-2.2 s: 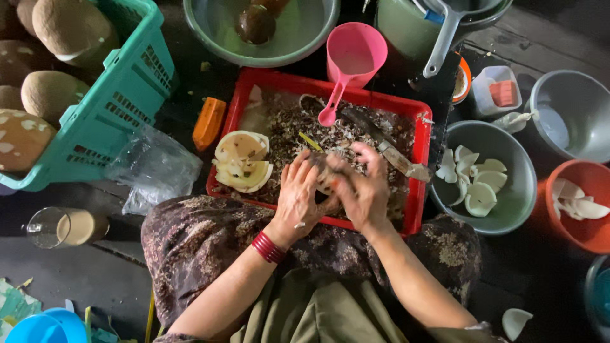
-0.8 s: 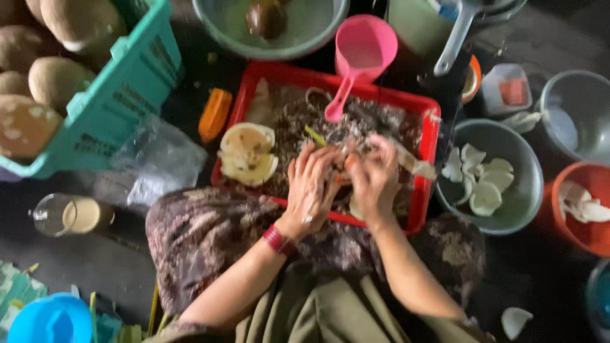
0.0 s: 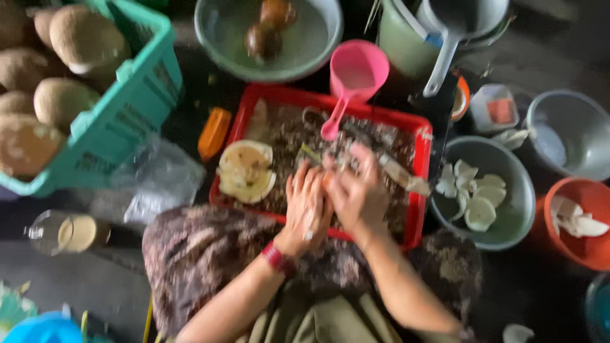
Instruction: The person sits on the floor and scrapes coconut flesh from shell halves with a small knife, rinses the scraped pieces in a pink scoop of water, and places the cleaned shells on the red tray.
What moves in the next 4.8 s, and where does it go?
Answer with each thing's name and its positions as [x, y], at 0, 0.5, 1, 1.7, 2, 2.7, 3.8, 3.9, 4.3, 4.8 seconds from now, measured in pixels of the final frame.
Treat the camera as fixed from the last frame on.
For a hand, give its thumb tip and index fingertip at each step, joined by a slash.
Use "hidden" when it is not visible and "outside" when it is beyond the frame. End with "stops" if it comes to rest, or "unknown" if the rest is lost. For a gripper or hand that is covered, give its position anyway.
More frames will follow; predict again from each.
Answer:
small dark knife: [326, 168] [355, 147] [345, 168] [351, 160] [351, 165] hidden [364, 180] [364, 180] [364, 180] [371, 181]
white coconut flesh piece: [326, 183] [341, 185] [329, 186] [331, 189] [337, 189] [316, 93] [376, 117] [426, 153] hidden hidden
left hand: [333, 198]/[328, 167] [330, 197]/[334, 171] [340, 201]/[333, 173] [342, 201]/[334, 174] [341, 205]/[334, 176] [322, 138]/[296, 104] [269, 74]/[258, 75] [271, 76]/[256, 67] [283, 106]/[268, 76] [321, 217]/[331, 154]
right hand: [337, 172]/[336, 156] [360, 161]/[348, 155] [346, 176]/[344, 167] [339, 172]/[336, 166] [354, 176]/[358, 169] [308, 104]/[308, 94] [378, 125]/[378, 116] [432, 159]/[430, 154] [410, 183]/[407, 178] [387, 197]/[379, 181]

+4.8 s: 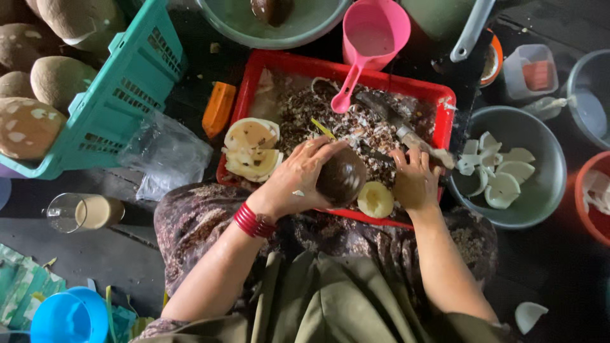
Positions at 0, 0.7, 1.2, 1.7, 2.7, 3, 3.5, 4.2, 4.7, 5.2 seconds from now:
small dark knife: [386, 158] [363, 135] [363, 128] [356, 141] [341, 154] [359, 145] [347, 146] [356, 138] [307, 171] [349, 132]
brown-skinned coconut half: [338, 177] [334, 167] [337, 162] [336, 174] [337, 167] [339, 172] [335, 172] [334, 165] [328, 166] [332, 168]
left hand: [331, 198]/[342, 130] [345, 203]/[303, 152] [348, 204]/[329, 136] [353, 209]/[323, 144] [355, 186]/[341, 143] [353, 191]/[337, 147] [355, 197]/[335, 143] [344, 203]/[326, 137] [349, 192]/[326, 139] [347, 195]/[330, 145]
right hand: [403, 174]/[395, 156] [367, 139]/[354, 142] [371, 140]/[360, 140] [363, 149]/[353, 141] [351, 162]/[349, 153] [354, 155]/[351, 146] [349, 156]/[372, 130] [359, 152]/[345, 153] [322, 176]/[324, 160] [345, 145]/[336, 146]

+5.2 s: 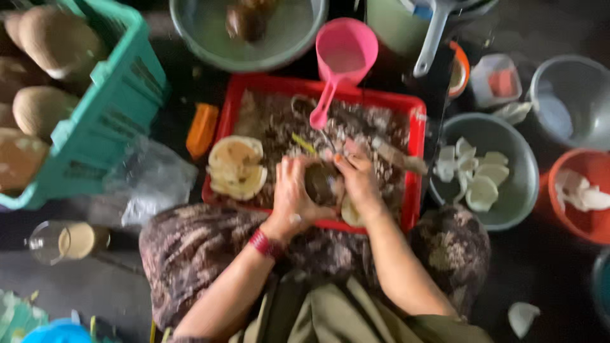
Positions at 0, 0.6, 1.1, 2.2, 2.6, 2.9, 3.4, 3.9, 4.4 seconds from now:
small dark knife: [332, 148] [297, 176] [307, 182] [311, 167] [334, 144] [320, 145] [318, 139] [293, 174] [319, 141]
brown-skinned coconut half: [320, 183] [315, 183] [314, 182] [316, 171] [322, 183] [315, 180] [314, 177] [308, 174] [310, 173]
left hand: [336, 209]/[316, 161] [324, 193]/[308, 155] [327, 194]/[313, 145] [326, 199]/[317, 149] [324, 215]/[320, 154] [324, 201]/[316, 156] [322, 201]/[309, 150] [321, 200]/[311, 155] [321, 202]/[308, 150]
right hand: [330, 161]/[322, 161] [326, 182]/[324, 178] [326, 181]/[325, 170] [321, 173]/[320, 162] [342, 154]/[329, 156] [323, 152]/[324, 140] [318, 154]/[314, 149] [318, 169]/[316, 165] [319, 159]/[316, 156]

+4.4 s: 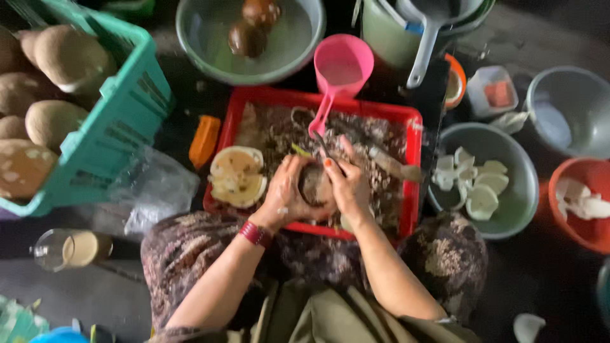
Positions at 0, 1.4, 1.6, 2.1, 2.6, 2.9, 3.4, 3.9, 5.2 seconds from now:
small dark knife: [323, 153] [333, 165] [309, 183] [317, 172] [332, 158] [325, 167] [302, 177] [314, 168] [332, 156]
brown-skinned coconut half: [315, 185] [313, 186] [313, 184] [312, 183] [327, 190] [320, 191] [312, 186] [313, 189] [320, 186]
left hand: [325, 213]/[313, 163] [327, 216]/[309, 159] [327, 193]/[309, 153] [333, 203]/[313, 159] [335, 219]/[318, 163] [330, 211]/[314, 163] [331, 198]/[313, 155] [330, 212]/[318, 163] [333, 216]/[315, 163]
right hand: [324, 171]/[320, 168] [338, 171]/[326, 173] [327, 186]/[327, 179] [327, 181]/[325, 173] [331, 165]/[323, 167] [332, 180]/[332, 173] [326, 181]/[325, 174] [328, 179]/[325, 171] [338, 165]/[331, 163]

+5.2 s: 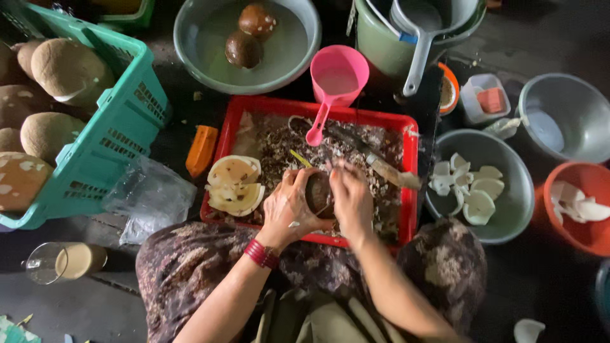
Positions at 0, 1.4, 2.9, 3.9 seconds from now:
small dark knife: [331, 164] [324, 175] [293, 195] [332, 168]
left hand: [333, 225]/[315, 171] [331, 210]/[318, 168] [327, 208]/[312, 161] [333, 218]/[316, 168]
right hand: [337, 173]/[330, 171] [326, 184]/[326, 176] [321, 189]/[322, 180] [327, 168]/[321, 180]

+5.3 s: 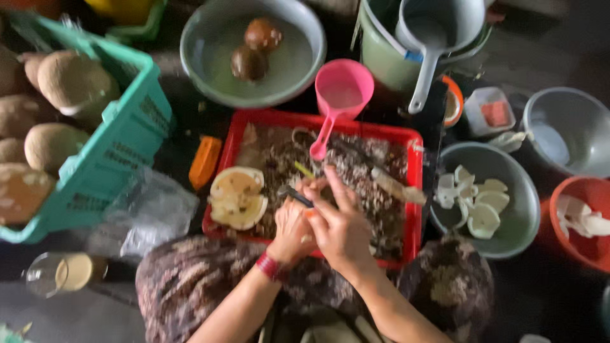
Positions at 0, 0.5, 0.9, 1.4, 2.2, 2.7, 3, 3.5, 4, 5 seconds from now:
small dark knife: [300, 198] [337, 180] [331, 185] [334, 164] [330, 169] [338, 177] [320, 195] [334, 169] [309, 208] [335, 170]
left hand: [336, 227]/[327, 182] [335, 239]/[316, 172] [331, 223]/[315, 172] [333, 228]/[318, 173] [328, 239]/[323, 182] [337, 232]/[314, 174] [335, 219]/[317, 177] [331, 234]/[315, 185] [331, 214]/[325, 175] [333, 228]/[327, 182]
right hand: [324, 203]/[326, 191] [347, 190]/[334, 192] [342, 194]/[337, 180] [331, 174]/[319, 173] [333, 175]/[324, 175] [347, 184]/[332, 180] [327, 203]/[325, 188] [333, 190]/[326, 183] [322, 208]/[321, 188] [337, 179]/[331, 177]

